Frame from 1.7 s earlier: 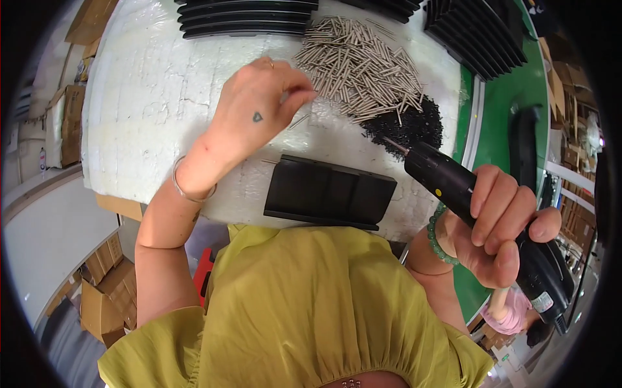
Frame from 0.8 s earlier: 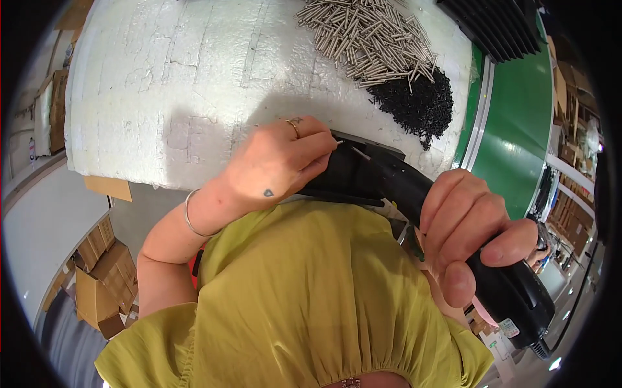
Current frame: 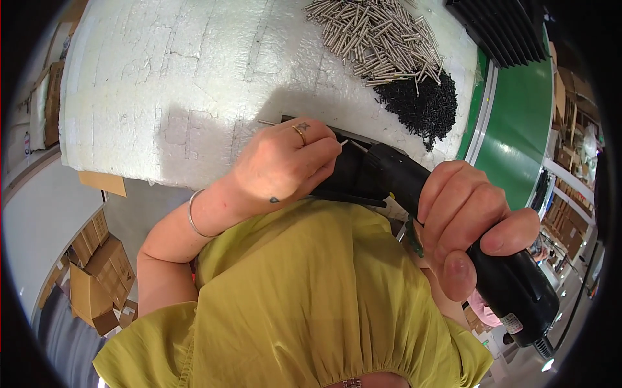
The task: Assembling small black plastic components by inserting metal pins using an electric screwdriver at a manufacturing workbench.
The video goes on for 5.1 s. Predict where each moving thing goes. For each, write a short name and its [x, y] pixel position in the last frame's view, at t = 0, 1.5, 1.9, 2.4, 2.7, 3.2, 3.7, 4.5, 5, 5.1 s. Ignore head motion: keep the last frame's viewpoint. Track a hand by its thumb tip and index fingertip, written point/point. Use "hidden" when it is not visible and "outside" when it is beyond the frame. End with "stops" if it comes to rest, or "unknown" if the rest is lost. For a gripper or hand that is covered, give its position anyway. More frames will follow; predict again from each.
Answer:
black electric screwdriver: [462, 236] [498, 166] [526, 205] [527, 213] [523, 222] [512, 213] [507, 212] [483, 246] [478, 237] [474, 235]
thin metal spring pin: [343, 143] [345, 157] [345, 157] [345, 157] [345, 157] [345, 157] [345, 157] hidden hidden hidden
thin metal spring pin: [265, 122] [265, 122] [265, 122] [265, 122] [265, 122] [265, 122] [265, 104] [356, 147] [365, 143] [359, 142]
left hand: [330, 159]/[333, 153] [339, 136]/[342, 130] [383, 104]/[390, 95] [387, 108]/[422, 87] [382, 111]/[430, 96] [282, 92]/[308, 69] [252, 111]/[253, 106] [332, 152]/[344, 146] [347, 149]/[349, 144] [348, 149]/[349, 144]
right hand: [442, 268]/[490, 253] [497, 166]/[533, 143] [529, 236]/[565, 216] [540, 263]/[575, 244] [534, 276]/[571, 257] [532, 254]/[565, 238] [525, 249]/[562, 233] [487, 296]/[529, 279] [469, 272]/[515, 258] [467, 270]/[515, 254]

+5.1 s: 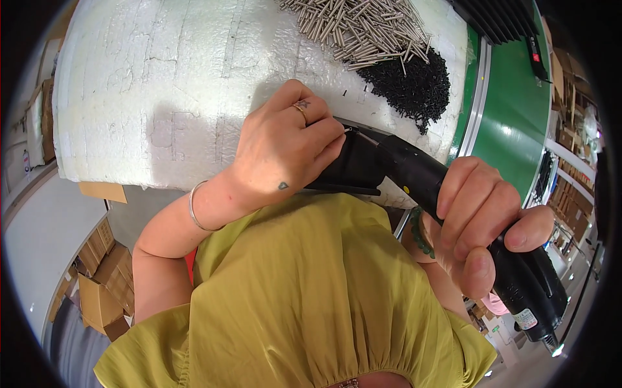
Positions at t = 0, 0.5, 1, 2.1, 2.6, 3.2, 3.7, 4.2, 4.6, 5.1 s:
black electric screwdriver: [471, 221] [468, 220] [462, 224] [531, 200] [527, 209] [500, 163] [516, 206] [510, 241] [504, 256] [516, 241]
black plastic panel: [338, 163] [338, 163] [338, 163] [96, 91] [82, 92] stops
black plastic panel: hidden hidden hidden outside outside [291, 109] [312, 144] stops
left hand: [335, 137]/[336, 132] [338, 137]/[335, 134] [337, 136]/[342, 131] [112, 88]/[100, 60] unknown
right hand: [466, 261]/[520, 242] [459, 259]/[512, 242] [429, 262]/[486, 244] [544, 206]/[558, 190] [536, 212]/[554, 190] [498, 157]/[522, 123] [527, 232]/[566, 202] [510, 295]/[546, 278] [466, 310]/[519, 284] [497, 265]/[537, 244]

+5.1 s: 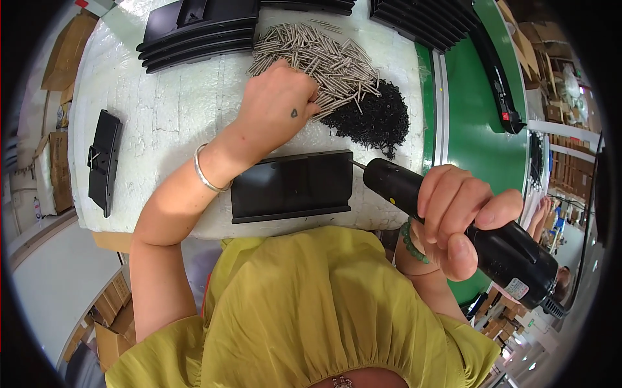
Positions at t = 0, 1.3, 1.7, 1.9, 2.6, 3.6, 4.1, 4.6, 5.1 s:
black electric screwdriver: [461, 223] [443, 217] [444, 212] [409, 222] [365, 214] [329, 216] [393, 174] [420, 156] [456, 196]
thin metal spring pin: hidden hidden [248, 112] [278, 162] [271, 167] [273, 171] [284, 193] stops
left hand: [312, 106]/[305, 99] [223, 90]/[229, 74] [248, 115]/[253, 95] [265, 170]/[272, 158] [273, 179]/[274, 171] [286, 187]/[279, 187] [294, 203]/[287, 176] [303, 206]/[310, 154] [328, 151]/[329, 142]
right hand: [447, 249]/[488, 218] [447, 236]/[478, 208] [446, 240]/[490, 210] [412, 265]/[456, 232] [365, 245]/[395, 204] [310, 241]/[347, 208] [401, 198]/[421, 156] [419, 155]/[449, 116] [478, 235]/[508, 204]

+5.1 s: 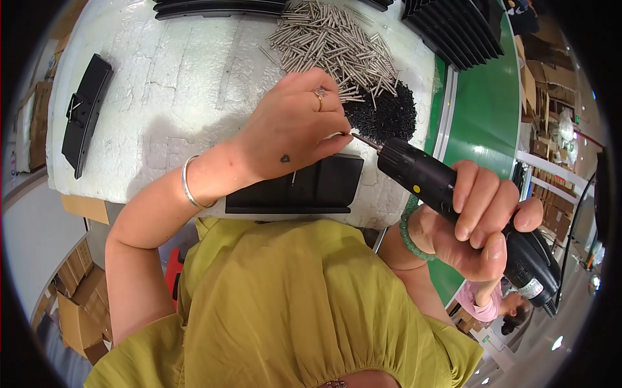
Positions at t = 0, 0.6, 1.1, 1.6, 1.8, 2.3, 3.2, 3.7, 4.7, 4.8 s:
black electric screwdriver: [478, 210] [466, 217] [469, 223] [450, 219] [466, 215] [450, 224] [421, 219] [411, 228] [452, 160] [449, 159]
thin metal spring pin: [269, 56] [269, 56] [269, 56] [269, 56] [271, 57] [285, 92] [311, 161] [315, 161] hidden hidden
left hand: [338, 139]/[344, 130] [330, 146]/[325, 142] [332, 151]/[331, 144] [332, 131]/[336, 121] [264, 60]/[271, 47] [286, 141]/[288, 134] [294, 166]/[299, 161] [297, 168]/[300, 164] [277, 210]/[300, 171] [285, 172]/[301, 145]
right hand: [491, 248]/[522, 226] [474, 257]/[507, 237] [480, 271]/[516, 253] [456, 257]/[499, 239] [472, 246]/[506, 225] [457, 266]/[497, 244] [416, 252]/[461, 227] [374, 266]/[427, 246] [454, 151]/[484, 120] [445, 146]/[476, 115]

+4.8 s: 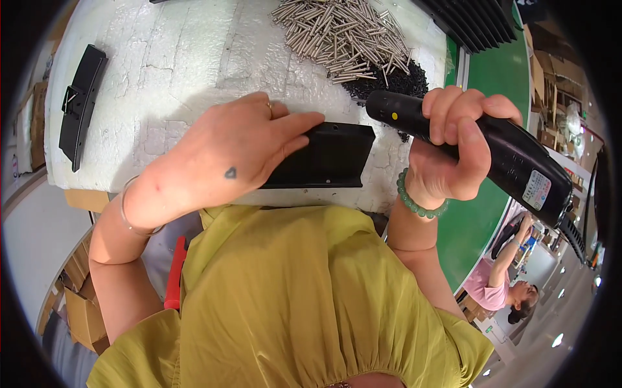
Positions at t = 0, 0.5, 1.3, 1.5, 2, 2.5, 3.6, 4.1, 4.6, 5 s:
black electric screwdriver: [470, 142] [468, 133] [505, 174] [505, 180] [508, 190] [508, 195] [393, 212] [366, 217] [485, 152] [475, 135]
black plastic panel: [306, 156] [300, 169] stops
thin metal spring pin: hidden hidden hidden hidden [368, 77] [359, 81] [281, 137] [285, 140] [297, 151] [306, 160]
left hand: [292, 153]/[309, 125] [320, 112]/[329, 99] [364, 111]/[361, 94] [366, 118]/[369, 99] [359, 80]/[363, 68] [341, 83]/[346, 76] [269, 147]/[271, 142] [277, 158]/[276, 154] [291, 190]/[305, 137] [305, 189]/[321, 137]
right hand: [467, 127]/[498, 95] [468, 123]/[498, 91] [524, 203]/[556, 183] [523, 217]/[554, 194] [520, 210]/[551, 187] [516, 225]/[542, 201] [387, 256]/[441, 225] [314, 257]/[379, 230] [496, 156]/[528, 120] [476, 125]/[505, 95]

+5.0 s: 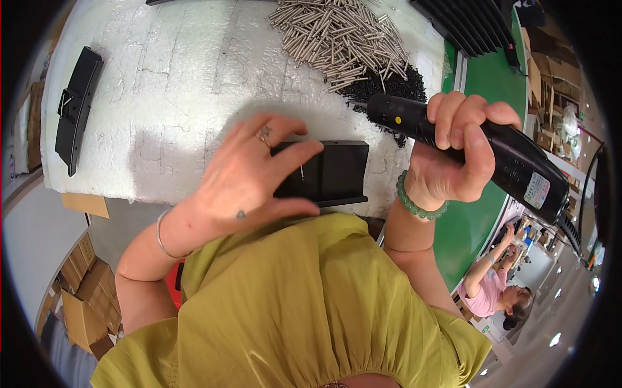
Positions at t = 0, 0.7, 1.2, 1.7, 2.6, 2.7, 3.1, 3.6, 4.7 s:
black electric screwdriver: [470, 144] [471, 141] [484, 157] [500, 179] [498, 204] [501, 197] [503, 203] [494, 213] [430, 233]
thin metal spring pin: hidden hidden hidden hidden hidden hidden hidden [326, 104] [313, 150]
left hand: [300, 195]/[315, 144] [332, 115]/[328, 104] [344, 110]/[351, 92] [360, 113]/[356, 95] [369, 113]/[371, 90] [361, 96]/[361, 76] [353, 80]/[350, 76] [315, 108]/[319, 99] [296, 160]/[302, 154]
right hand: [472, 134]/[502, 104] [466, 129]/[496, 103] [493, 159]/[526, 127] [518, 207]/[549, 183] [502, 239]/[534, 220] [506, 224]/[535, 207] [507, 229]/[542, 209] [501, 246]/[532, 227] [417, 262]/[464, 242]

